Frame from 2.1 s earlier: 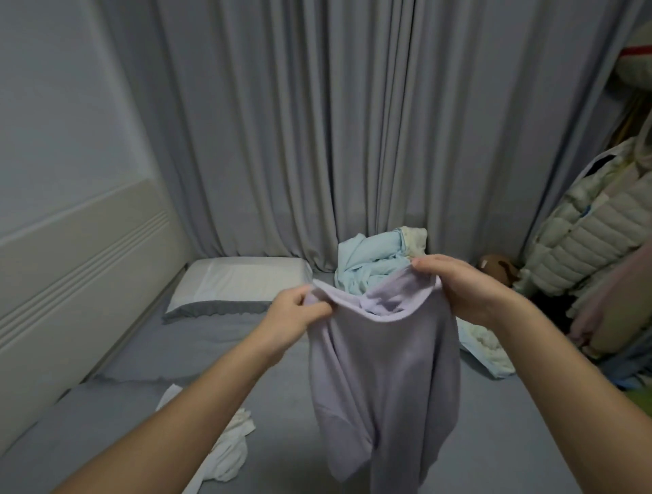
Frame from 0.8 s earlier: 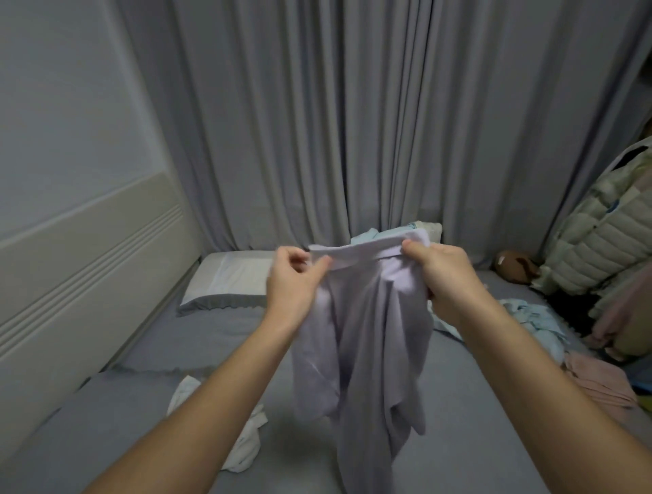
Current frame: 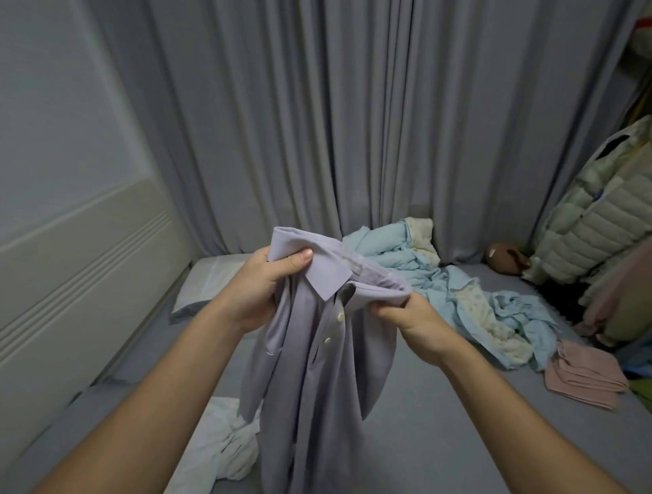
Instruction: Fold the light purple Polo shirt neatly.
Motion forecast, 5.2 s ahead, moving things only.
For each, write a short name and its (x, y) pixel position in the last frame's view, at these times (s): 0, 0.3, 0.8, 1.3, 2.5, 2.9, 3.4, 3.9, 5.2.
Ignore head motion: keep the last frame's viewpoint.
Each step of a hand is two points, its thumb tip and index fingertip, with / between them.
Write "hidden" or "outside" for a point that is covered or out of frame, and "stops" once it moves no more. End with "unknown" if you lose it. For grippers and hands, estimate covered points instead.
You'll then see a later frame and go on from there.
light purple polo shirt: (321, 362) (331, 383) (363, 392) (369, 397) (376, 475) (383, 482) (384, 480) (380, 491) (389, 474)
left hand: (310, 253)/(320, 250) (273, 272)/(280, 272) (287, 314)/(297, 313) (334, 327)/(333, 319) outside outside outside outside (401, 428)/(399, 409)
right hand: (366, 310)/(362, 280) (384, 281)/(376, 286) (400, 327)/(390, 322) (397, 325)/(395, 322) outside outside outside outside (452, 419)/(453, 427)

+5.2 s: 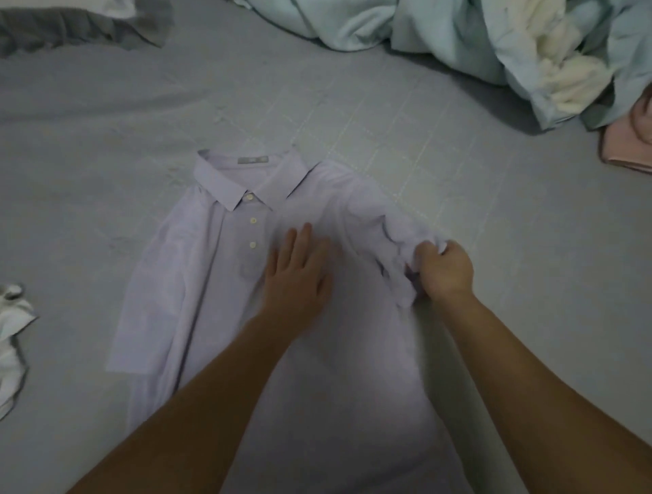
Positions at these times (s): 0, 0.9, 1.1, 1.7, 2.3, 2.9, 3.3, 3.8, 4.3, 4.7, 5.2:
light purple polo shirt: (301, 356) (313, 329) (312, 327) (286, 332) (255, 335) (270, 349) (273, 397) (271, 415) (255, 466) (254, 449) (270, 408)
left hand: (325, 275)/(323, 239) (341, 246)/(335, 211) (306, 250)/(307, 218) (100, 270)/(100, 287) (140, 331)/(117, 318) (93, 376)/(86, 386) outside outside outside outside outside
right hand: (426, 243)/(426, 256) (467, 274)/(495, 255) (413, 265)/(440, 230) (212, 342)/(221, 298) (155, 382)/(177, 335) (197, 454)/(219, 396) outside/(229, 479) outside outside outside outside

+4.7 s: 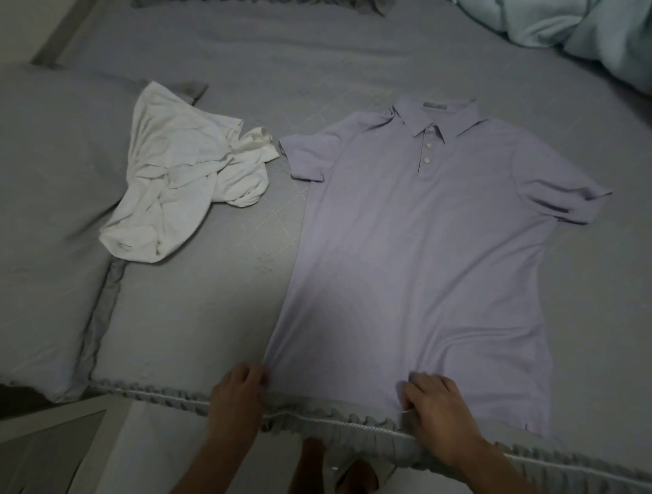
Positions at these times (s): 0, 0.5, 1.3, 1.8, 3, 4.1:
light purple polo shirt: (416, 260) (420, 251) (418, 264) (421, 266) (427, 234) (431, 213)
left hand: (251, 402)/(259, 395) (282, 359)/(274, 363) (262, 372)/(253, 363) (276, 346)/(262, 347) (422, 184)/(414, 165) (333, 135)/(321, 118)
right hand: (417, 438)/(409, 414) (514, 405)/(550, 433) (557, 450)/(549, 459) (557, 391)/(557, 399) (482, 219)/(504, 194) (519, 164)/(539, 153)

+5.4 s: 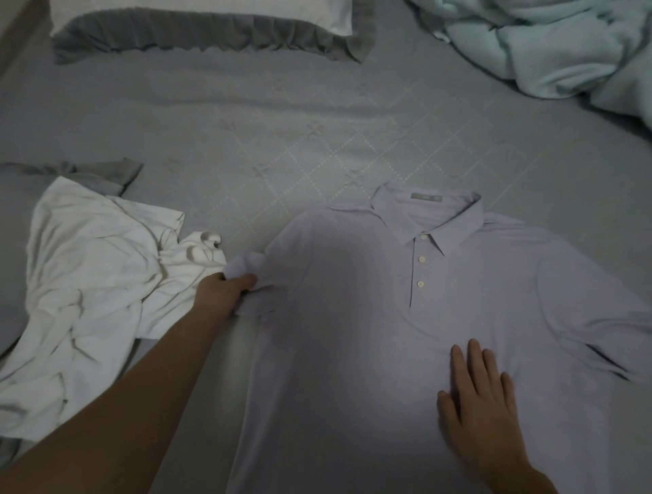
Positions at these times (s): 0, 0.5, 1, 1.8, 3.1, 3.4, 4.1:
light purple polo shirt: (428, 362) (424, 377) (426, 390) (410, 451) (454, 426) (457, 430) (443, 401)
left hand: (259, 277)/(245, 286) (283, 260)/(303, 264) (258, 493)/(240, 492) outside outside outside (507, 395)/(509, 385)
right hand: (446, 392)/(460, 349) (285, 298)/(293, 273) (345, 345)/(340, 344) (330, 306)/(338, 315) (385, 436)/(380, 435) (414, 471)/(408, 470) (632, 342)/(638, 355)

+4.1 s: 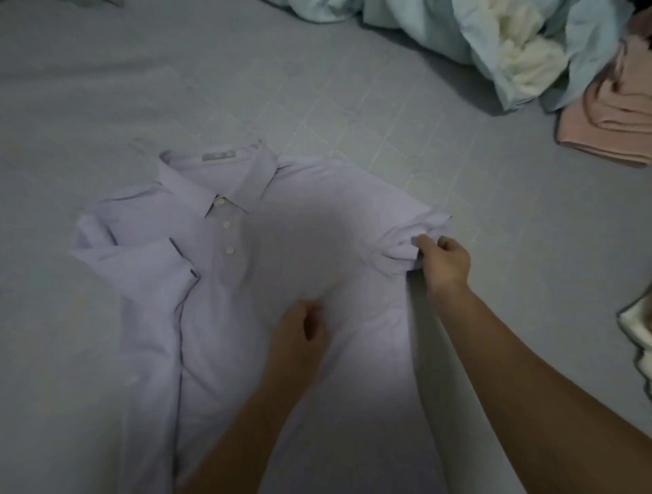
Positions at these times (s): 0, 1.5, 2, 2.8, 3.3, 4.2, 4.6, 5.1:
light purple polo shirt: (275, 346) (271, 357) (269, 389) (273, 406) (264, 403) (263, 376) (263, 369) (264, 368)
left hand: (321, 321)/(321, 312) (374, 326)/(358, 354) (412, 444)/(414, 461) outside outside (374, 328)/(363, 333) (373, 309)/(367, 324) (378, 332)/(372, 334)
right hand: (415, 239)/(421, 249) (383, 424)/(394, 420) outside outside (382, 464)/(386, 417) (374, 408)/(381, 360) (377, 397)/(371, 354) (379, 407)/(363, 388)

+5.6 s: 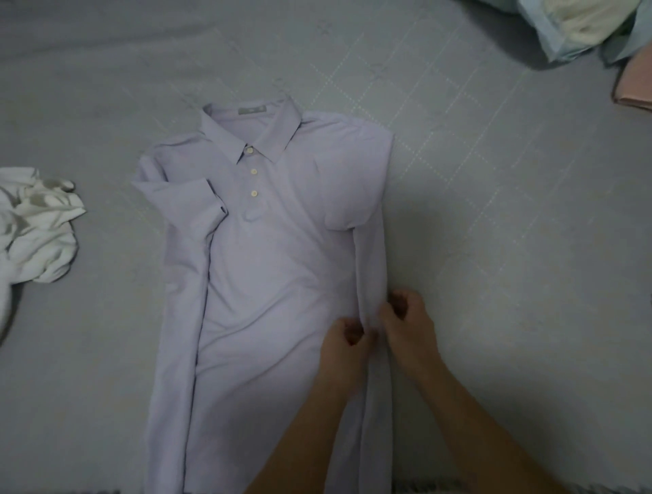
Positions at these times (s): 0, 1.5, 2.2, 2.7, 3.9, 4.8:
light purple polo shirt: (275, 300) (265, 309) (263, 309) (275, 309) (242, 354) (262, 260)
left hand: (372, 329)/(368, 334) outside (222, 409)/(215, 387) outside/(205, 448) outside/(114, 493) (158, 263)/(159, 279)
right hand: (381, 303)/(388, 295) (368, 395)/(383, 413) (343, 410)/(363, 372) (313, 457)/(347, 417) outside (351, 282)/(367, 291)

